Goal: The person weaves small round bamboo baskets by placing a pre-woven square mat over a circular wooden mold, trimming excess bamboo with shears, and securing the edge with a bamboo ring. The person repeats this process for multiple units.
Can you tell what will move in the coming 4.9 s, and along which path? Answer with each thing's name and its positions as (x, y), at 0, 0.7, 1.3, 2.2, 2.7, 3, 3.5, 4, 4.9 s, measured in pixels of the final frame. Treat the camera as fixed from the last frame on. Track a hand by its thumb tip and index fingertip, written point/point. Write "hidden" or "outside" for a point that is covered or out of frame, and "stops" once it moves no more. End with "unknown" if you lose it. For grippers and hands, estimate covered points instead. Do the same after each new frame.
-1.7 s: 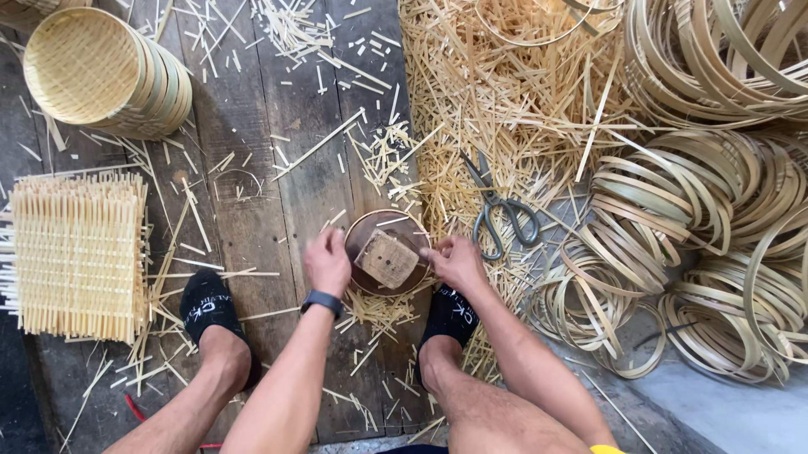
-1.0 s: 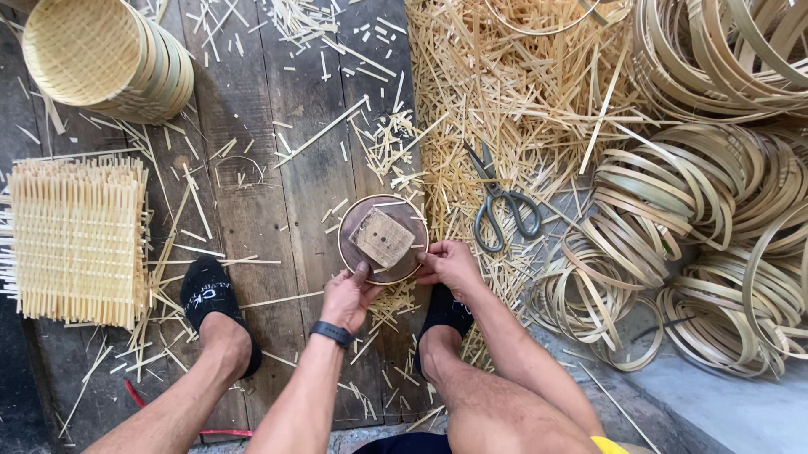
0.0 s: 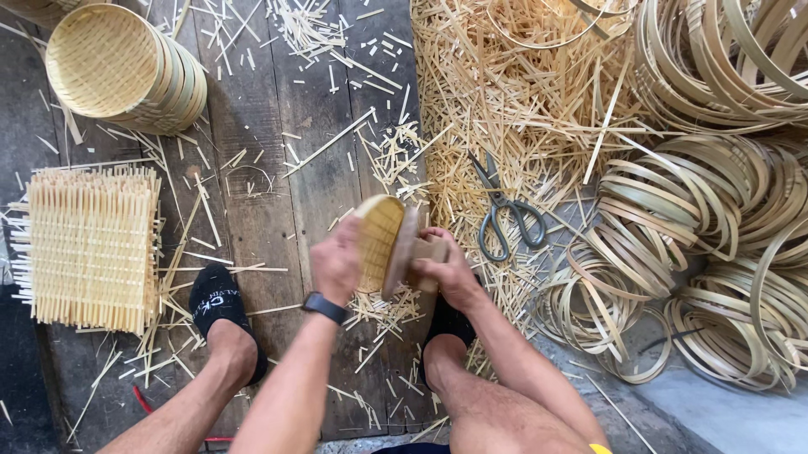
round wooden mold with block handle: (412, 255) (440, 279) (460, 265) (384, 243) (372, 220) (372, 220) hidden hidden hidden
small round bamboo basket: (376, 242) (334, 244) (56, 42) (77, 47) stops
square woven bamboo mat: (91, 250) (91, 250) (91, 250) (91, 250) (89, 228) (57, 244) (359, 237) (360, 231) (370, 211)
left hand: (351, 225)/(359, 236) (368, 278)/(369, 258) (120, 104)/(126, 88) (345, 225)/(352, 218) (159, 250)/(104, 238) (95, 251)/(90, 250) (351, 301)/(368, 269) (326, 235)/(317, 224) (262, 206)/(240, 196)
right hand: (413, 266)/(421, 232) (455, 287)/(449, 254) (487, 269)/(465, 263) (429, 225)/(398, 220) (432, 250)/(423, 250) (434, 249)/(425, 249) (424, 219)/(415, 223) (408, 229)/(409, 221) (640, 313)/(655, 309)

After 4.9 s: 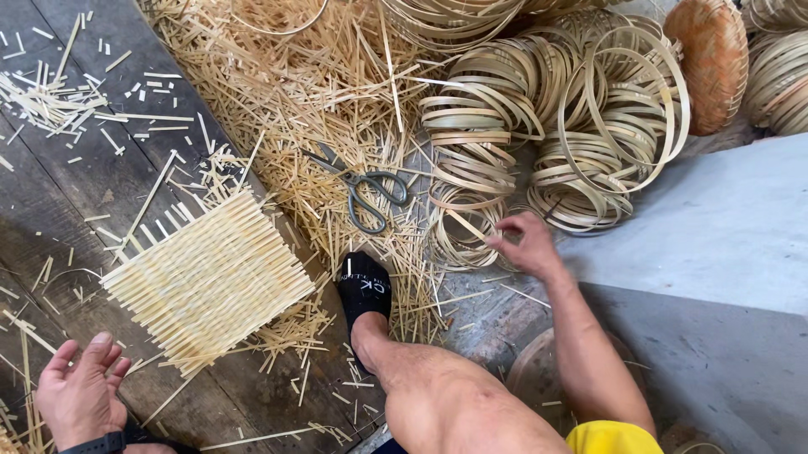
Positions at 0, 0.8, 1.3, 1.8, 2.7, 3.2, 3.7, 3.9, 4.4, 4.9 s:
thin bamboo ring: (470, 227) (487, 225) (315, 272) (296, 329) (188, 303) (232, 328) (249, 341) (244, 339) (232, 312) (239, 286)
left hand: (104, 342)/(74, 345) (227, 300)/(219, 285) (211, 252)/(251, 243) (185, 282)/(240, 278) (46, 335)/(113, 300) (138, 295)/(130, 330) (180, 301)/(170, 329) (170, 304)/(171, 326) (139, 305)/(166, 313) (192, 306)/(180, 298)
right hand: (492, 239)/(501, 229) (514, 213)/(514, 206) (368, 364)/(348, 326) (244, 288)/(237, 271) (217, 240)/(215, 243) (237, 246)/(279, 267) (238, 265)/(287, 274) (250, 249)/(274, 279) (259, 241)/(261, 258) (270, 250)/(268, 242)

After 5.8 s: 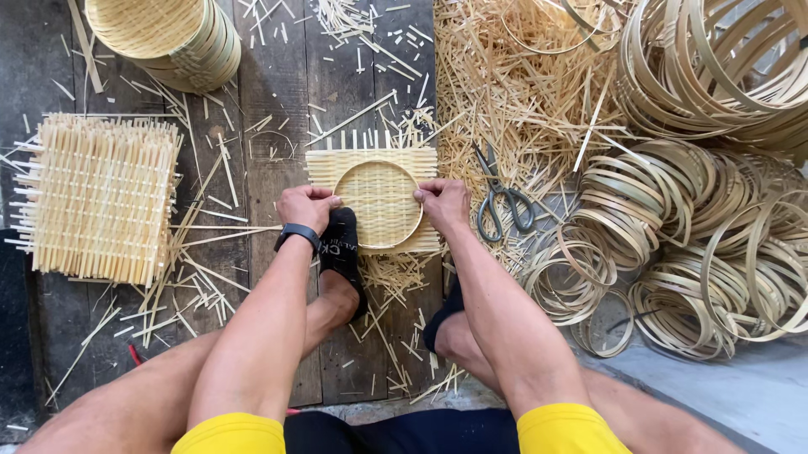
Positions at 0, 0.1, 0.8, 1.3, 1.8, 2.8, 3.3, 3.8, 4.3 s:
round wooden mold with block handle: hidden hidden hidden hidden hidden hidden hidden (388, 220) (408, 205)
square woven bamboo mat: (375, 201) (375, 201) (384, 192) (386, 187) (383, 200) (390, 225) (402, 230) (391, 245) (398, 208)
thin bamboo ring: (377, 206) (377, 206) (389, 212) (387, 207) (383, 208) (389, 227) (400, 230) (388, 220) (406, 206)
large metal shears: (497, 192) (497, 192) (497, 192) (497, 192) (497, 192) (497, 192) (497, 192) (500, 203) (501, 221)
left hand: (336, 199)/(329, 194) (335, 201)/(329, 195) (377, 166)/(378, 161) (379, 161)/(377, 162) (373, 155)/(369, 165) (352, 188)/(348, 192) (404, 206)/(395, 187) (373, 260)/(374, 242) (425, 235)/(410, 176)
right hand: (417, 194)/(421, 187) (417, 195)/(421, 187) (358, 252)/(367, 183) (372, 222)/(372, 184) (387, 152)/(395, 180) (352, 175)/(372, 176) (517, 206)/(531, 197) (508, 239)/(519, 227) (489, 244)/(499, 235)

